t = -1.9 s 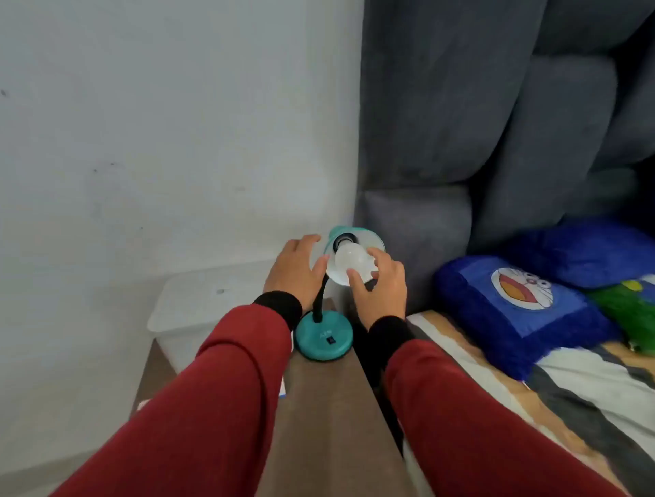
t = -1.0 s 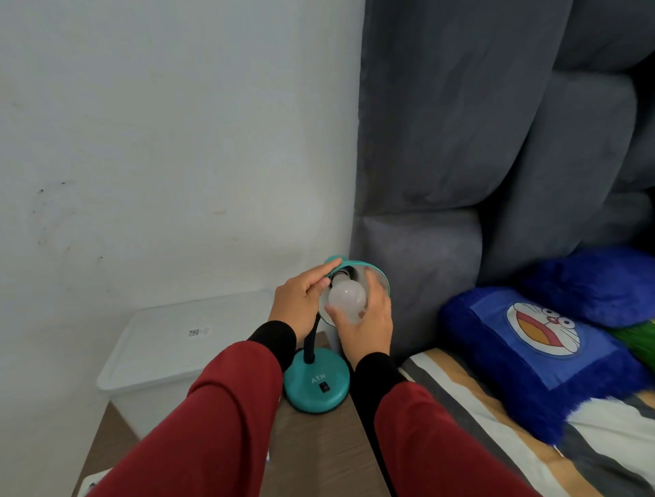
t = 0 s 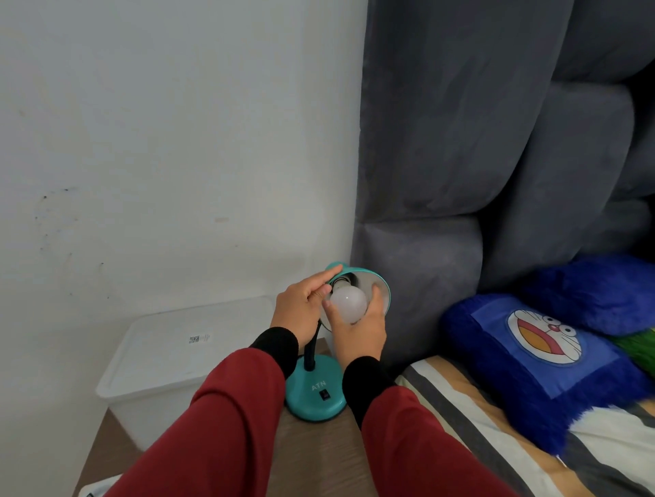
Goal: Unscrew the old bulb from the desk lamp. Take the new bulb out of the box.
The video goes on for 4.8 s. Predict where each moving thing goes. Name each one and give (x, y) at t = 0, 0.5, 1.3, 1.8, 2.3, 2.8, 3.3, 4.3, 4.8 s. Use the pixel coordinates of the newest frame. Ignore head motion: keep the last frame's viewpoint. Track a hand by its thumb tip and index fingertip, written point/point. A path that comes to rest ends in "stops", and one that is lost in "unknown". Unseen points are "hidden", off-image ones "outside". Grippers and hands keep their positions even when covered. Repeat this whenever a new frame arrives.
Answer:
white light bulb: (348, 302) (346, 301) (349, 302) (346, 305) (347, 308) (366, 321) (352, 416) (254, 477) outside
blue and white bulb box: (252, 478) (252, 478) (252, 478) (252, 478) (252, 478) (252, 478) (252, 478) (236, 446) (234, 447)
left hand: (326, 284)/(341, 262) (326, 283)/(341, 263) (326, 282)/(342, 262) (326, 283)/(341, 262) (326, 283)/(340, 262) (297, 320)/(290, 306) (236, 393)/(226, 380) (234, 439)/(222, 399) (234, 438)/(221, 403)
right hand: (324, 303)/(367, 281) (337, 320)/(347, 275) (328, 305)/(360, 280) (329, 318)/(352, 275) (336, 321)/(352, 284) (344, 316)/(372, 306) (333, 351)/(360, 342) (267, 451)/(299, 426) (267, 451)/(299, 405)

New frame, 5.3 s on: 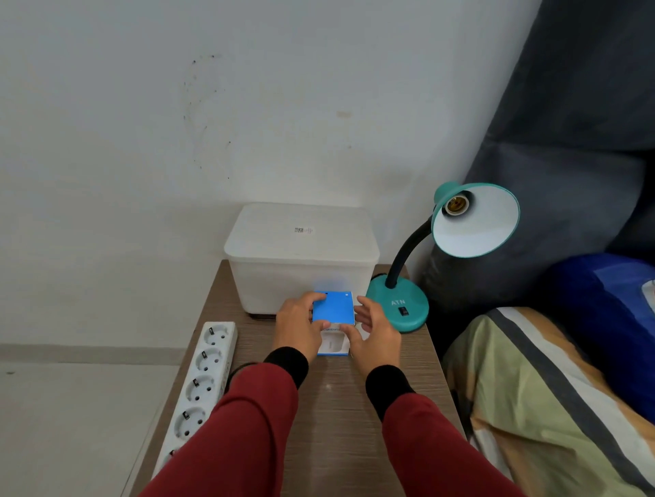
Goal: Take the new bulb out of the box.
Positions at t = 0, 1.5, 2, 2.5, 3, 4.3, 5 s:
white light bulb: hidden (330, 313) (330, 313) (329, 308) (341, 301) (376, 293) (374, 297)
left hand: (324, 318)/(321, 292) (317, 321)/(316, 305) (325, 320)/(325, 267) (328, 320)/(326, 264) (328, 320)/(325, 263) (324, 311)/(329, 296) (319, 340)/(329, 322)
right hand: (344, 327)/(357, 299) (350, 304)/(360, 294) (329, 313)/(339, 289) (327, 320)/(332, 293) (338, 308)/(343, 271) (366, 299)/(379, 269) (362, 305)/(376, 276)

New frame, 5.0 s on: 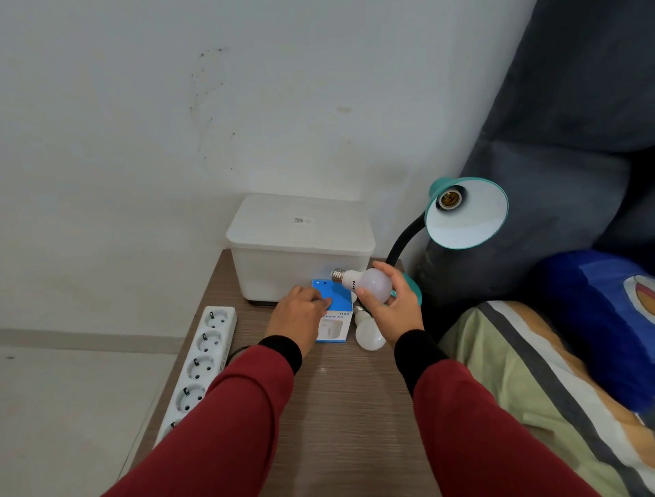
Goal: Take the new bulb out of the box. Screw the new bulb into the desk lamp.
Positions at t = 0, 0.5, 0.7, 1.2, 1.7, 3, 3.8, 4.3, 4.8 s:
white light bulb: (368, 284) (402, 264) (448, 240) (497, 218) (472, 211) (471, 212) (464, 215) (460, 215) (469, 214)
blue and white bulb box: (333, 312) (341, 324) stops
left hand: (315, 325)/(325, 309) (309, 289)/(309, 280) (336, 254)/(331, 242) (450, 183)/(453, 169) (441, 184)/(463, 170) stops
right hand: (357, 292)/(371, 265) (396, 278)/(403, 239) (440, 253)/(453, 211) (485, 227)/(509, 203) (456, 227)/(485, 199) (465, 203)/(478, 218) (448, 209)/(476, 213) (477, 202)/(465, 227) (456, 207)/(476, 216)

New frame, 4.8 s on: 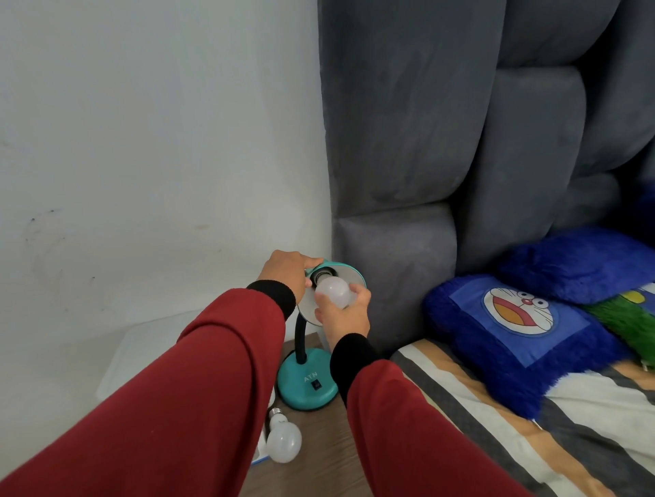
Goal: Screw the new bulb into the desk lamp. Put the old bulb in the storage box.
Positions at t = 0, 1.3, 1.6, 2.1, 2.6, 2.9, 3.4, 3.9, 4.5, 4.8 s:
white storage box lid: (145, 348) (145, 348) (145, 348) (145, 348) (145, 348) (145, 348) (145, 348) (145, 348) (167, 349) (165, 344)
left hand: (302, 273)/(317, 253) (302, 274)/(318, 253) (301, 272)/(318, 253) (304, 270)/(319, 253) (304, 294)/(301, 268) (257, 325)/(251, 309) (109, 390)/(104, 380) (120, 403)/(94, 362) (153, 368)/(130, 355) (148, 355)/(127, 347)
right hand: (318, 290)/(343, 288) (313, 289)/(343, 291) (316, 289)/(342, 292) (322, 281)/(334, 292) (320, 309)/(348, 293) (328, 324)/(338, 307) (261, 357)/(285, 335) (210, 358)/(234, 317) (218, 349)/(251, 322) (215, 340)/(251, 316)

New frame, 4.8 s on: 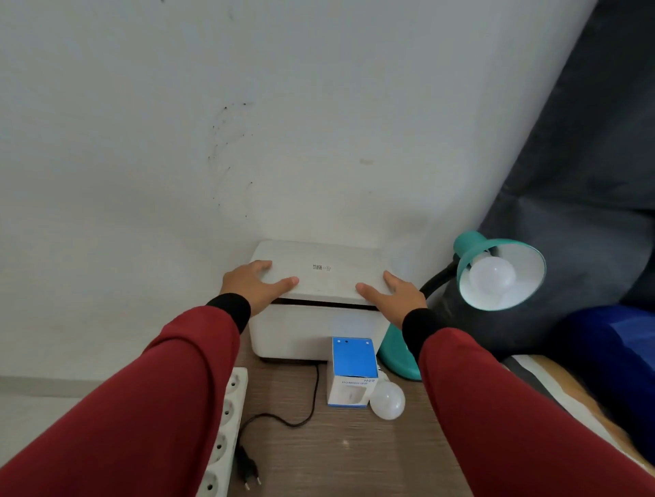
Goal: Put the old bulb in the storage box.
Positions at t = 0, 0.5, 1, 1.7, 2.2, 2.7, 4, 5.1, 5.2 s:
white light bulb: (386, 398) (386, 398) (386, 398) (386, 398) (386, 398) (386, 398) (399, 380) (346, 277) (341, 284)
white storage box lid: (320, 271) (333, 258) (348, 397) outside outside outside stops
left hand: (297, 275)/(270, 259) (302, 268)/(269, 249) (311, 432)/(260, 375) outside outside outside (285, 385)/(269, 370) (298, 281)/(291, 275) (297, 285)/(289, 282)
right hand: (358, 282)/(385, 270) (372, 272)/(403, 256) (413, 430)/(448, 382) outside outside outside (382, 387)/(402, 360) (340, 290)/(345, 271) (336, 296)/(339, 276)

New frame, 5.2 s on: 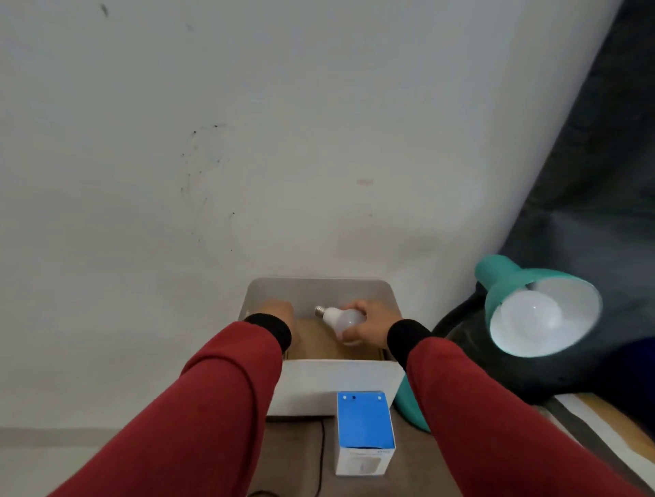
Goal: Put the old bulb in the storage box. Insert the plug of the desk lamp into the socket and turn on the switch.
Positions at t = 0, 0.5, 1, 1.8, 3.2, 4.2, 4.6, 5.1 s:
white storage box lid: outside outside outside outside (328, 388) (320, 317) stops
left hand: (292, 327)/(284, 321) (292, 328)/(284, 324) (271, 306)/(264, 296) outside (276, 430)/(230, 402) (281, 329)/(251, 319) (255, 344)/(233, 345) (179, 430)/(156, 429)
right hand: (338, 338)/(341, 312) (342, 348)/(341, 305) (376, 322)/(384, 303) outside (421, 431)/(449, 367) (375, 333)/(395, 313) (392, 347)/(399, 340) (331, 409)/(341, 407)

